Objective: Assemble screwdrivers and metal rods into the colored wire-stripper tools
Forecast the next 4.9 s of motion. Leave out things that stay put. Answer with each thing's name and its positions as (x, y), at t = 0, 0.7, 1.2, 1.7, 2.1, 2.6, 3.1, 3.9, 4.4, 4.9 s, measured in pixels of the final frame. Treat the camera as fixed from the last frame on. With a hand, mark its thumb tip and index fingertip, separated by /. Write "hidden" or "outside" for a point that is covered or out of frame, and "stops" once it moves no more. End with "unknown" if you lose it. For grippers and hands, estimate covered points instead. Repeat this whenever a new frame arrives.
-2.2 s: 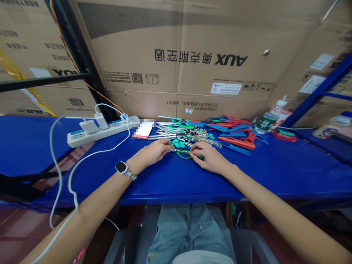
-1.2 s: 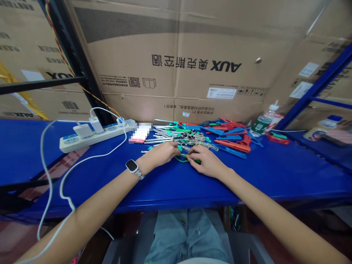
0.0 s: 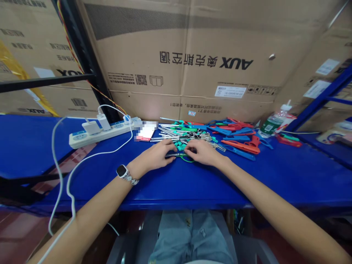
left hand: (175, 157)/(178, 152) (174, 155)/(176, 158) (177, 154)/(174, 161) (178, 154)/(174, 162) (175, 156)/(174, 160) (173, 157)/(174, 160) (178, 153)/(183, 150) (211, 144)/(212, 146) (184, 131)/(187, 131) (174, 130)/(177, 131)
right hand: (186, 152)/(185, 154) (181, 155)/(181, 158) (181, 156)/(182, 158) (181, 154)/(184, 158) (180, 154)/(183, 158) (180, 154)/(183, 158) (197, 143)/(196, 150) (223, 148)/(220, 146) (204, 138)/(202, 137) (187, 131)/(187, 129)

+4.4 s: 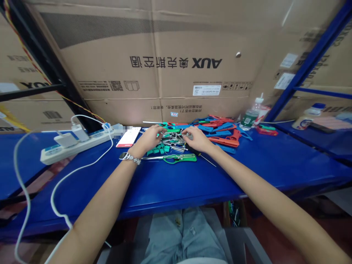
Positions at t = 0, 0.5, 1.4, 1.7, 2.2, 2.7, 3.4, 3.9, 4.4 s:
green plastic cover shell: hidden (171, 126) (178, 149) (174, 152) (174, 157) (174, 157) (179, 142) (191, 143) (193, 145)
left hand: (164, 133)/(168, 133) (155, 133)/(158, 133) (165, 144)/(163, 152) (165, 145)/(163, 152) (161, 144)/(160, 150) (170, 155)/(168, 154) (169, 154)/(167, 137) (164, 137)/(163, 136) (163, 136)/(162, 140)
right hand: (185, 137)/(183, 137) (169, 132)/(170, 130) (184, 151)/(180, 145) (177, 158)/(176, 151) (177, 162)/(177, 156) (177, 162)/(177, 157) (182, 145)/(180, 145) (196, 140)/(194, 139) (170, 139)/(168, 135)

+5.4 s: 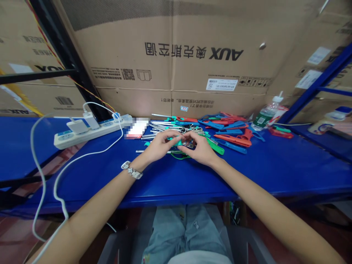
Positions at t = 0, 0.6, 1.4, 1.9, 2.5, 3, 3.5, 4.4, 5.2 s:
small teal trigger piece: (180, 142) (183, 143) (181, 145) (183, 147) (183, 146) (181, 150) (179, 154) stops
left hand: (181, 137)/(183, 141) (180, 141)/(180, 139) (177, 150)/(180, 154) (174, 151)/(178, 154) (175, 150)/(178, 148) (179, 153)/(185, 147) (178, 156)/(180, 152) (175, 153)/(179, 154) (174, 153)/(177, 155)
right hand: (179, 147)/(181, 141) (181, 147)/(185, 148) (183, 150)/(187, 150) (182, 150)/(187, 150) (182, 149)/(186, 148) (183, 151)/(185, 153) (187, 152)/(186, 153) stops

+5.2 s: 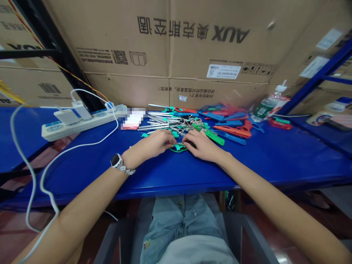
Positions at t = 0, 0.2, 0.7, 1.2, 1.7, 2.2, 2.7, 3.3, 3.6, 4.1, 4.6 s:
left hand: (172, 144)/(176, 146) (172, 143)/(175, 145) (174, 144)/(178, 146) (175, 144)/(178, 146) (175, 145)/(179, 145) (176, 151)/(176, 151) (176, 149)/(176, 152) stops
right hand: (184, 143)/(184, 145) (184, 143)/(184, 145) (185, 143)/(184, 146) (185, 143)/(184, 147) (182, 145)/(181, 144) (181, 147)/(181, 147) (181, 145)/(181, 148) (180, 146)/(182, 149) (180, 155)/(179, 144) (183, 147)/(179, 145) (182, 146)/(182, 144)

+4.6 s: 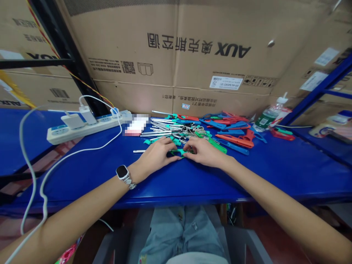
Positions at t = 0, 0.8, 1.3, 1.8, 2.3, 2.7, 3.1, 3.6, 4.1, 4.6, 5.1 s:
green plastic cover shell: (216, 146) (216, 146) (216, 146) (216, 146) (216, 146) (216, 146) (209, 140) (204, 136) (187, 146) (184, 152) (182, 152)
left hand: (181, 158)/(177, 153) (175, 158)/(176, 155) (174, 159)/(176, 156) (174, 159)/(176, 155) (170, 155)/(174, 153) (164, 154)/(174, 147) (194, 139)/(198, 136) (196, 137)/(199, 134) (177, 144)/(178, 144) (171, 133)/(171, 138) (165, 153)/(170, 150)
right hand: (184, 155)/(184, 152) (181, 146)/(181, 147) (181, 147)/(179, 148) (186, 149)/(186, 149) (185, 150)/(184, 152) (188, 146)/(186, 148) (211, 144)/(210, 136) (207, 142)/(204, 134) (185, 154)/(181, 144) (184, 158)/(182, 152) (183, 159)/(180, 153)

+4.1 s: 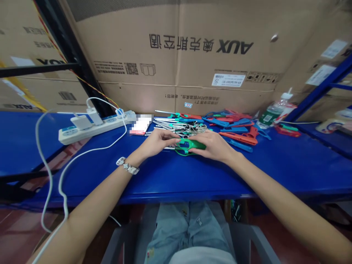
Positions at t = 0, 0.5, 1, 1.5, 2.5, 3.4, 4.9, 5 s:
green plastic cover shell: (190, 144) (187, 150) (185, 150) stops
left hand: (180, 142)/(181, 142) (174, 132)/(174, 136) (169, 152)/(174, 148) (169, 152)/(174, 149) (177, 156)/(177, 148) (182, 157)/(180, 149) (182, 153)/(180, 150) (181, 152)/(178, 151)
right hand: (188, 152)/(184, 142) (187, 156)/(185, 150) (187, 157)/(184, 151) (186, 157)/(183, 151) (187, 157)/(186, 151) (186, 156)/(185, 152) (185, 152)/(191, 150) (185, 154)/(191, 149)

